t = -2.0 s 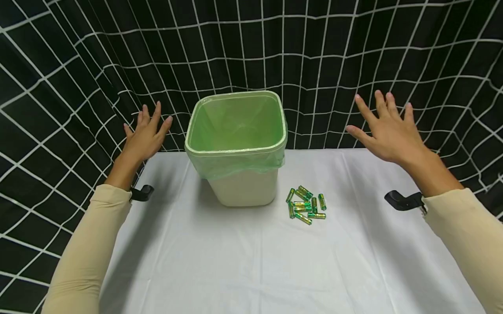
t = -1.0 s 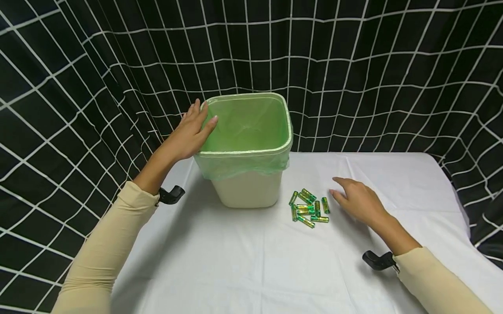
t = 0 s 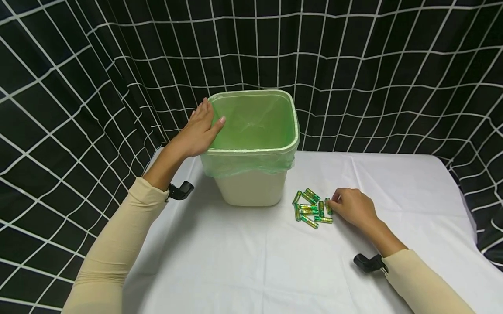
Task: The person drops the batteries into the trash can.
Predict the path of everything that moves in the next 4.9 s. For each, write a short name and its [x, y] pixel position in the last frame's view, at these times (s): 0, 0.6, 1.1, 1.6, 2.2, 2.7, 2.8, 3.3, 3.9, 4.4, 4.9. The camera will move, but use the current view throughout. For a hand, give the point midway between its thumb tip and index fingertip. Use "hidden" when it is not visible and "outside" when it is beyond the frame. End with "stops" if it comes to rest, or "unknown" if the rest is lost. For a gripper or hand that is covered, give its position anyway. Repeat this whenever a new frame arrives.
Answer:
green and gold battery: [329, 206] [331, 203] [337, 188] [341, 170] [341, 144] [326, 129] [320, 125] [292, 120] [278, 118] [263, 121] hidden
right hand: [334, 198] [334, 199] [339, 185] [339, 169] [342, 146] [328, 131] [321, 130] [297, 126] [283, 122] [270, 127] [267, 125]

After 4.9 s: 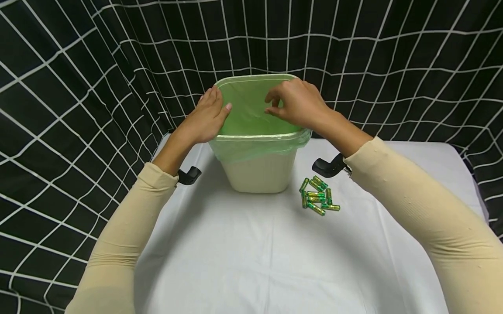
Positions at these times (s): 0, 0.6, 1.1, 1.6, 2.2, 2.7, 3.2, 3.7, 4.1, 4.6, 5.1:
right hand: [276, 112] [288, 111] [306, 118] [317, 132] [324, 156] [327, 175] [333, 191] [337, 200] stops

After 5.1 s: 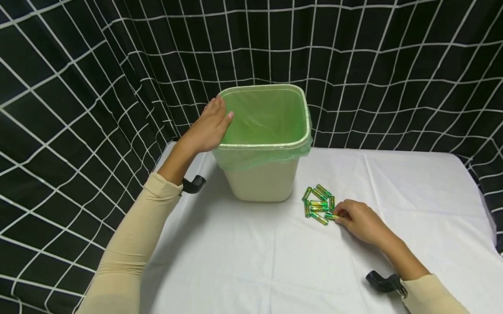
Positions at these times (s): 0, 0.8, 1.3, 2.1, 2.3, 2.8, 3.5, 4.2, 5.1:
green and gold battery: [333, 216] [336, 207] [338, 194] [333, 171] [329, 167] [321, 150] [299, 121] [279, 120] [264, 121]
right hand: [337, 212] [339, 203] [338, 191] [340, 168] [339, 163] [333, 149] [314, 119] [290, 118] [275, 119]

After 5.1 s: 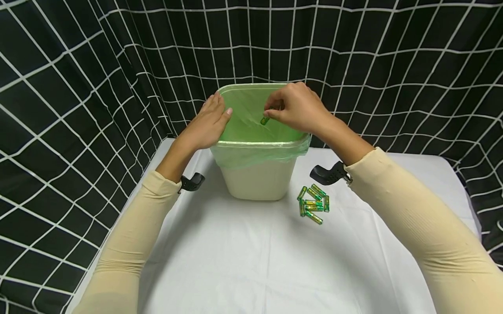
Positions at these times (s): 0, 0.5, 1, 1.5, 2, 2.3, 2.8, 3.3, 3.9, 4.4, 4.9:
right hand: [274, 118] [278, 117] [291, 114] [306, 125] [321, 141] [327, 153] [333, 167] [334, 180] [327, 196] [321, 206] [320, 210]

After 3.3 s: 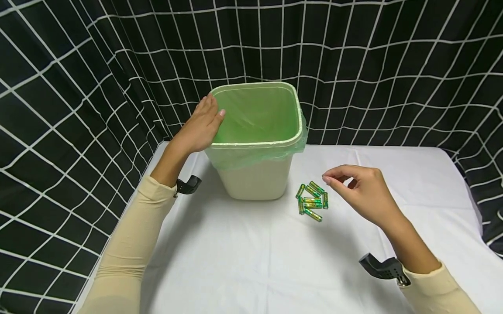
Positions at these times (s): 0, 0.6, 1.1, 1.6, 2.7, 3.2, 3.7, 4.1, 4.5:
green and gold battery: [313, 215] [313, 215] [313, 215] [312, 215] [313, 205] [315, 185] [313, 180] [313, 175] [313, 164]
right hand: [329, 177] [323, 194] [319, 203] [318, 207] [319, 202] [321, 185] [320, 181] [321, 176] [323, 167]

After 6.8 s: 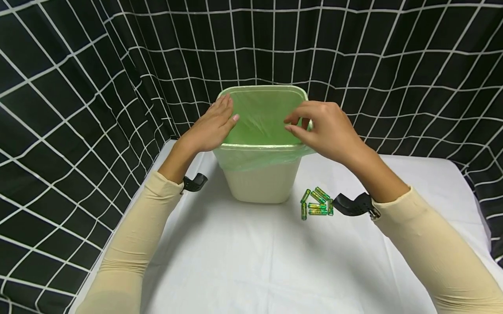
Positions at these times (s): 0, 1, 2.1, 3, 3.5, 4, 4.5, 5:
green and gold battery: [330, 208] [330, 208] [330, 208] [331, 207] [330, 209] [332, 210] [335, 205] [332, 197]
right hand: [294, 129] [326, 164] [335, 188] [334, 200] [335, 206] [337, 208] [340, 203] [338, 192]

